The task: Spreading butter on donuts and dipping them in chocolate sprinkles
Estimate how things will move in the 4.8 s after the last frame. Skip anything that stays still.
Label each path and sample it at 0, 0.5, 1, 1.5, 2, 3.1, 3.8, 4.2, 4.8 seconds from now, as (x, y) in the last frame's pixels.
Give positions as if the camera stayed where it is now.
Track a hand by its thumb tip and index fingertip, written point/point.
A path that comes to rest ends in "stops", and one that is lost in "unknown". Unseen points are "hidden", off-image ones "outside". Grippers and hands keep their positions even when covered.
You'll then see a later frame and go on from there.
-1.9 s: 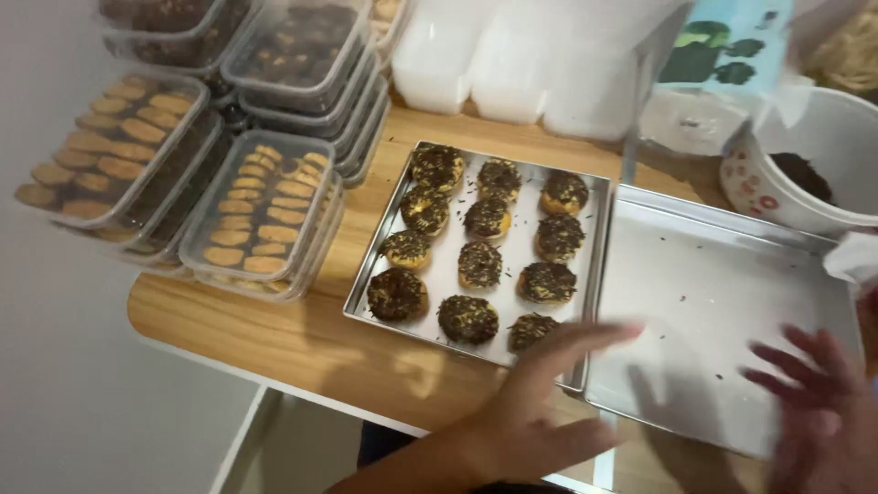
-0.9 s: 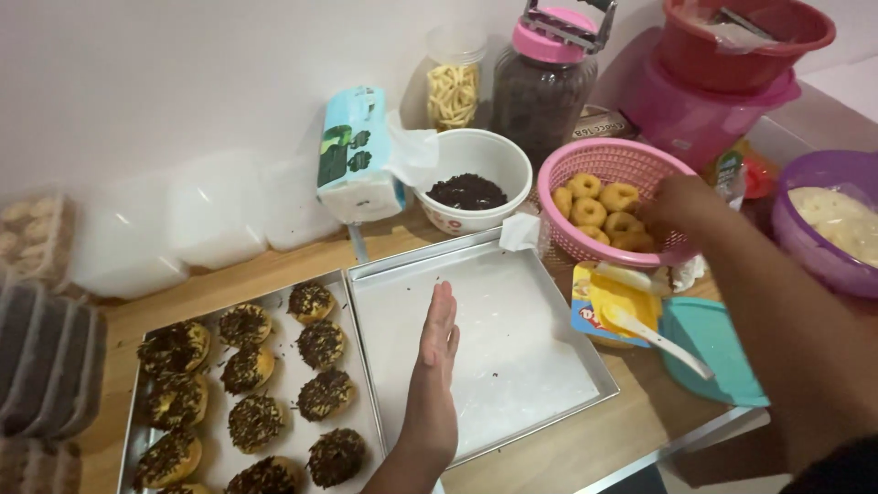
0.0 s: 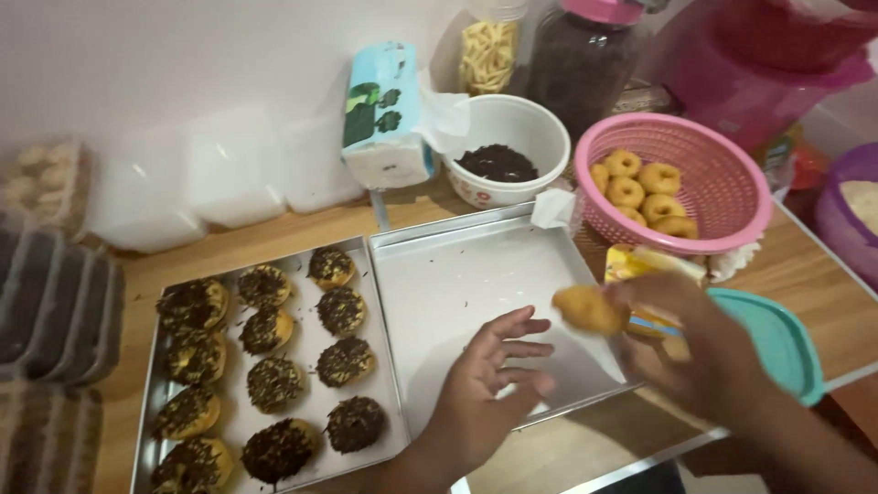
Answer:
plain ring donut: (589, 310) (559, 343) (560, 358) (557, 352) (540, 328) (530, 353) stops
white plastic spoon: (705, 334) (705, 334) (705, 334) (705, 334) (705, 334) (696, 320) (676, 323) (681, 316) (693, 315)
left hand: (551, 386)/(532, 312) (561, 387)/(534, 321) (559, 403)/(537, 339) (532, 362)/(518, 321) (486, 332)/(475, 298) (542, 390)/(518, 323) (542, 390)/(510, 314) stops
right hand: (619, 338)/(624, 291) (683, 434)/(759, 410) (726, 404)/(786, 361) (584, 358)/(574, 336) (570, 348)/(562, 315) (694, 341)/(702, 318) (668, 386)/(668, 324) (685, 365)/(677, 323) (691, 347)/(684, 321)

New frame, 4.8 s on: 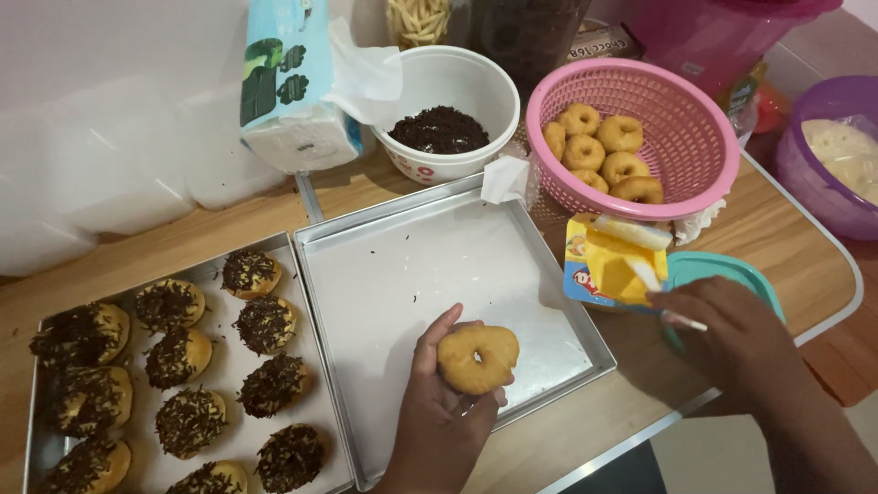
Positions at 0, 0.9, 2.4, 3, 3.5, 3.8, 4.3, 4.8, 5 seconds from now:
plain ring donut: (477, 358) (487, 354) (478, 355) (494, 365) (499, 369) (530, 402) (518, 392) (514, 385) (507, 386)
white plastic spoon: (663, 296) (711, 297) (603, 372) (594, 344) (622, 342) (601, 332) (619, 313) (631, 329) (607, 347)
left hand: (498, 396)/(461, 312) (510, 393)/(466, 312) (505, 400)/(458, 330) (511, 408)/(476, 312) (516, 418)/(479, 309) (525, 456)/(508, 326) (520, 440)/(500, 326) (522, 436)/(495, 322) (521, 432)/(491, 319)
right hand: (661, 324)/(652, 299) (733, 298)/(738, 293) (690, 374)/(648, 360) (672, 336)/(648, 333) (715, 320)/(678, 326) (674, 290)/(647, 306) (682, 275)/(664, 291) (735, 300)/(703, 312) (705, 331)/(663, 326)

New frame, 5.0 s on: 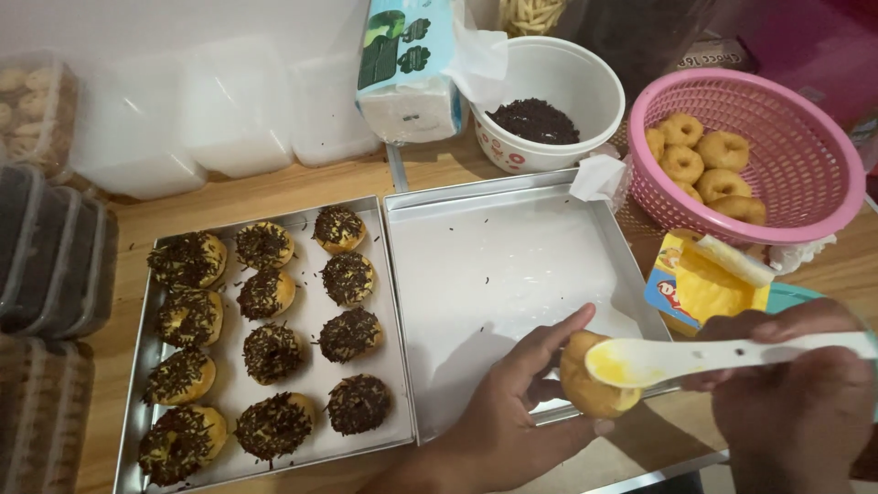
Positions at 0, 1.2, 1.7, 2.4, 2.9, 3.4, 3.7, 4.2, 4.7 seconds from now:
plain ring donut: (597, 377) (555, 330) (556, 331) (555, 329) (564, 333) (585, 359) (597, 372) (560, 340) (542, 337)
white plastic spoon: (727, 354) (762, 328) (753, 326) (759, 320) (826, 336) (690, 329) (716, 310) (696, 397) (604, 389)
left hand: (608, 425)/(587, 310) (574, 369)/(537, 293) (575, 369)/(540, 294) (573, 368)/(538, 293) (583, 375)/(546, 290) (605, 409)/(577, 316) (607, 421)/(588, 329) (588, 395)/(551, 314) (575, 376)/(515, 321)
right hand: (839, 357)/(777, 348) (759, 366)/(757, 327) (746, 349)/(744, 329) (784, 335)/(751, 315) outside/(870, 341) (729, 291)/(705, 310) (757, 273)/(734, 292) (764, 447)/(733, 414) (622, 429)/(613, 415)

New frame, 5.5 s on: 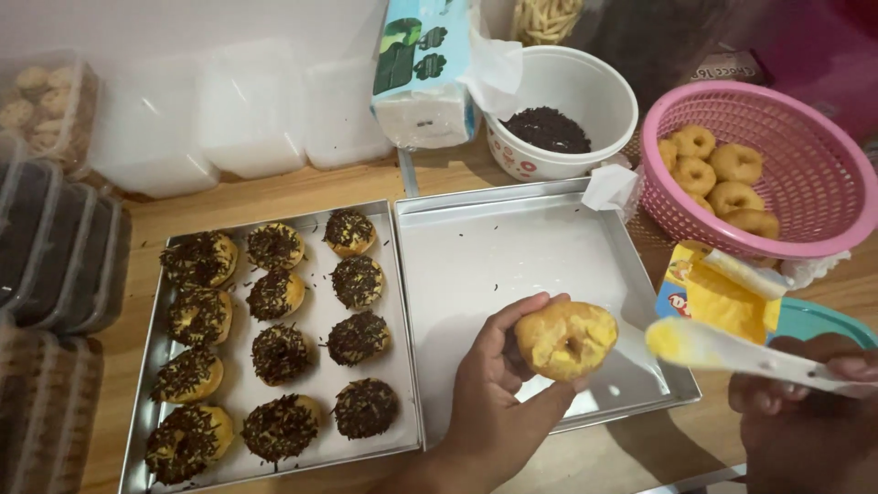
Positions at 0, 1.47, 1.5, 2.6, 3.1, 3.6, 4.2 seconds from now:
plain ring donut: (567, 340) (614, 388) (615, 388) (547, 333) (538, 328) (537, 330) (535, 312)
white plastic spoon: (768, 362) (764, 380) (755, 382) (704, 235) (651, 254) (634, 259) (656, 265)
left hand: (584, 382)/(548, 304) (610, 420)/(612, 349) (611, 421)/(614, 349) (550, 380)/(537, 280) (535, 373)/(512, 287) (515, 369)/(525, 275) (530, 355)/(512, 274)
right hand: (864, 387)/(848, 385) outside/(829, 358) (876, 352)/(822, 361) (860, 188)/(755, 209) (745, 214)/(678, 240) (696, 202)/(656, 242) (716, 210)/(681, 249)

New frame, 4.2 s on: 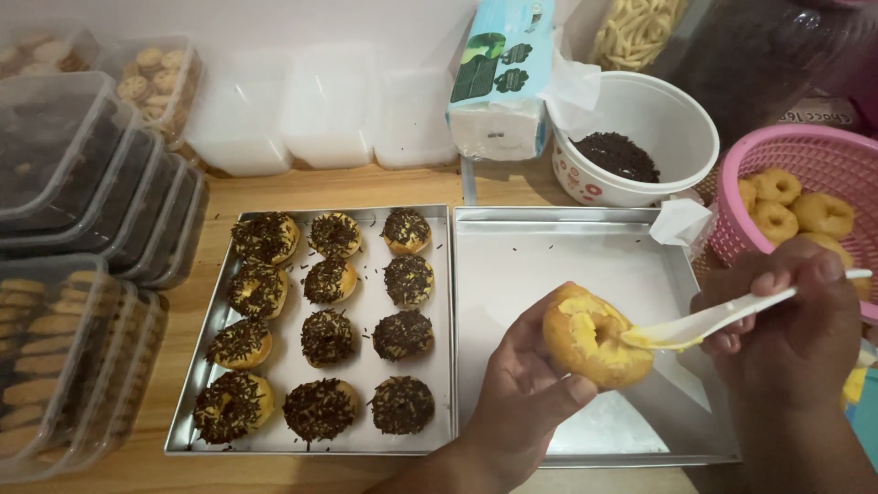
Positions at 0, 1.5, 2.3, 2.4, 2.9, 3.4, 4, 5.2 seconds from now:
plain ring donut: (597, 338) (562, 319) (565, 314) (566, 315) (559, 309) (570, 311) (570, 312) (582, 319)
white plastic spoon: (738, 309) (696, 334) (706, 302) (695, 307) (698, 329) (721, 317) (709, 319) (738, 317)
left hand: (590, 381)/(573, 296) (585, 355)/(539, 303) (583, 347)/(543, 289) (585, 348)/(551, 286) (575, 346)/(543, 278) (588, 353)/(550, 280) (582, 354)/(551, 284) (592, 354)/(565, 287)
right hand: (820, 258)/(769, 295) (797, 343)/(728, 334) (797, 285)/(745, 309) (777, 311)/(713, 296) (782, 334)/(720, 336) (804, 324)/(765, 327) (787, 308)/(747, 323) (866, 297)/(785, 317)

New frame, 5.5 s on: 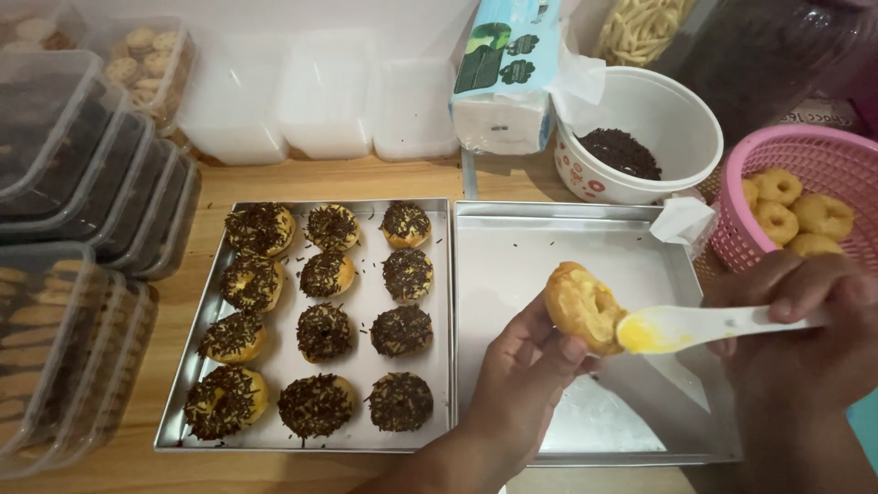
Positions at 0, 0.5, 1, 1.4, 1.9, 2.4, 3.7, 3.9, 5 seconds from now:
plain ring donut: (586, 309) (595, 305) (598, 323) (585, 317) (584, 317) (583, 313) (595, 329) (594, 338) (596, 375)
white plastic spoon: (738, 321) (736, 315) (749, 328) (743, 352) (736, 307) (723, 316) (735, 348) (752, 325) (702, 327)
left hand: (580, 343)/(578, 285) (575, 338)/(566, 273) (573, 352)/(584, 283) (555, 340)/(577, 287) (556, 335)/(569, 287) (562, 336)/(558, 290) (570, 348)/(574, 296) (563, 346)/(592, 299) (551, 349)/(628, 335)
right hand: (850, 286)/(786, 323) outside/(802, 329) outside/(789, 333) (865, 342)/(786, 355) (818, 267)/(768, 309) (796, 269)/(749, 318) (771, 324)/(777, 356) outside/(809, 341) (756, 284)/(730, 328)

